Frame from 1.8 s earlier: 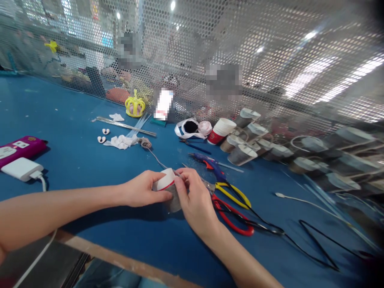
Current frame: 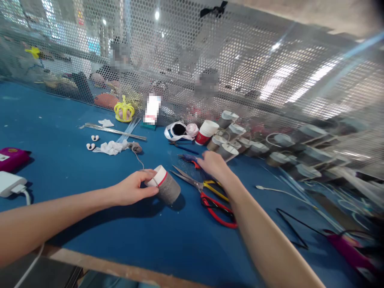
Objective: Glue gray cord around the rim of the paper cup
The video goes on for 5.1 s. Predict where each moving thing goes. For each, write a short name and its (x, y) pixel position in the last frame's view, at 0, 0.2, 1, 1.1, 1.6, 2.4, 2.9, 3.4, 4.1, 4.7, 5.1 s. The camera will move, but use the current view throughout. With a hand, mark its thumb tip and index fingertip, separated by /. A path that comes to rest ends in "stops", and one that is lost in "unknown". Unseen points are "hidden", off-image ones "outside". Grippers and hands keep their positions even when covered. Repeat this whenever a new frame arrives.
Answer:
blue hot glue gun: (196, 160) (198, 162) (215, 169) (217, 170) (200, 186) (198, 191) (201, 189) (201, 188) (202, 188) (205, 184) (205, 184)
left hand: (158, 189)/(156, 194) (158, 187)/(157, 190) (156, 184)/(157, 187) (156, 184)/(156, 186) (156, 183)/(154, 185) (156, 183)/(151, 187) (157, 183)/(153, 187) (157, 182)/(151, 188) (157, 183)/(151, 189) stops
right hand: (191, 151)/(192, 152) (197, 157)/(198, 153) (194, 178)/(192, 175) (195, 180)/(191, 180) (193, 189)/(189, 196) (190, 196)/(188, 198) (193, 192)/(188, 198) (194, 188)/(189, 193) (194, 191)/(190, 198) (194, 190)/(198, 202) (191, 192)/(203, 207)

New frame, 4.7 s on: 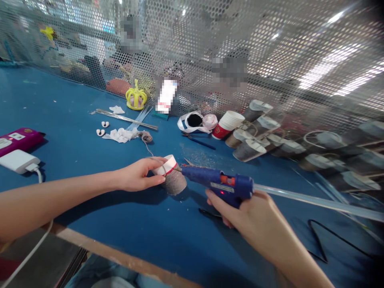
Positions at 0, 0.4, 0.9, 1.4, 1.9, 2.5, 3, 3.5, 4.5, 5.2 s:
blue hot glue gun: (223, 182) (223, 183) (223, 176) (223, 184) (217, 190) (223, 174) (224, 176) (214, 189) (220, 169) (219, 152)
right hand: (209, 189)/(213, 202) (206, 190)/(220, 209) (207, 185)/(228, 213) (208, 188)/(215, 203) (205, 196)/(209, 208) (206, 182)/(221, 207) (206, 185)/(222, 210) (202, 197)/(215, 221) (204, 178)/(211, 194) (212, 155)/(215, 164)

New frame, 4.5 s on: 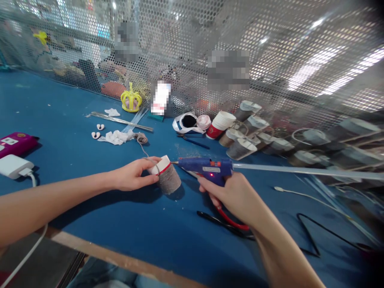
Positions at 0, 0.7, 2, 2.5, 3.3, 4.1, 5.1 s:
cord-wrapped paper cup: (167, 176) (167, 177) (171, 181) (173, 186) (174, 189) (168, 183) (167, 183)
blue hot glue gun: (211, 167) (211, 151) hidden (206, 157) stops
gray cord: (145, 153) (143, 151) (167, 149) (162, 154) (160, 156) (157, 153) (155, 154)
left hand: (159, 177)/(158, 182) (159, 179)/(156, 183) (164, 182)/(173, 177) (163, 186)/(173, 182) (164, 192)/(171, 190) (167, 191)/(164, 189) (165, 186)/(166, 187)
right hand: (197, 176)/(204, 191) (206, 154)/(209, 163) (189, 158)/(188, 159) (187, 163)/(185, 166) (184, 167)/(184, 174) (179, 171)/(178, 174) (176, 174)/(175, 177)

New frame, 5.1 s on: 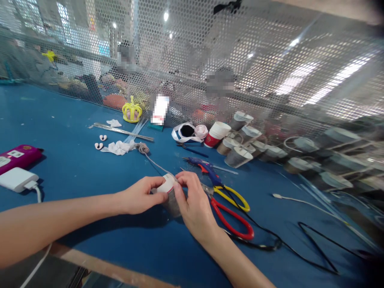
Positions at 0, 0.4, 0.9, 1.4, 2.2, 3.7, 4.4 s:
cord-wrapped paper cup: (170, 193) (178, 203) (179, 196) (173, 190) (170, 185) stops
blue hot glue gun: (206, 168) (206, 168) (205, 166) (204, 165) (216, 194) hidden (214, 199)
gray cord: (157, 165) (154, 161) (132, 168) stops
left hand: (169, 196)/(169, 197) (171, 201)/(173, 203) (169, 198)/(172, 201) (166, 193)/(169, 193) (166, 187)/(167, 188) (164, 188)/(170, 183) (164, 189)/(172, 181)
right hand: (178, 184)/(177, 187) (161, 169)/(158, 168) (150, 147)/(151, 152) (208, 173)/(207, 173) (198, 200)/(206, 209) unknown

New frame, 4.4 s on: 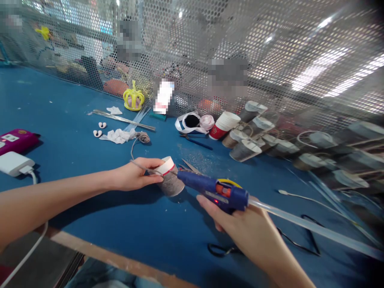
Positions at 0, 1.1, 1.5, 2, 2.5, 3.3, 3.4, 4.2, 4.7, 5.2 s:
blue hot glue gun: (217, 192) (220, 186) (219, 187) (216, 194) (209, 197) (218, 180) (220, 183) (221, 185) (219, 173) (218, 149)
right hand: (205, 198)/(200, 201) (203, 190)/(209, 206) (204, 190)/(204, 199) (199, 195)/(207, 210) (195, 200)/(205, 213) (201, 187)/(211, 205) (202, 189)/(214, 209) (200, 191)/(212, 208) (202, 179)/(207, 193) (211, 152)/(214, 162)

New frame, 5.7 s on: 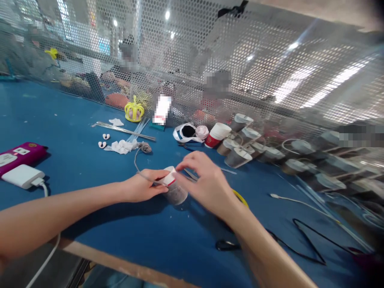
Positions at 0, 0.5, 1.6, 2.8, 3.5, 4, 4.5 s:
cord-wrapped paper cup: (174, 186) (173, 186) (173, 187) (172, 189) (171, 189) (177, 202) (174, 182)
gray cord: (136, 166) (157, 168) (151, 167) (149, 166) (148, 165) (147, 164) (146, 162)
left hand: (166, 189)/(171, 184) (168, 188)/(173, 182) (166, 190)/(173, 183) (172, 194)/(172, 193) (170, 190)/(174, 190) (173, 187)/(176, 187) (167, 185)/(170, 185)
right hand: (177, 169)/(178, 171) (181, 165)/(183, 170) (178, 170)/(178, 175) (179, 174)/(178, 176) (177, 177)/(178, 182) (134, 163)/(135, 168) unknown

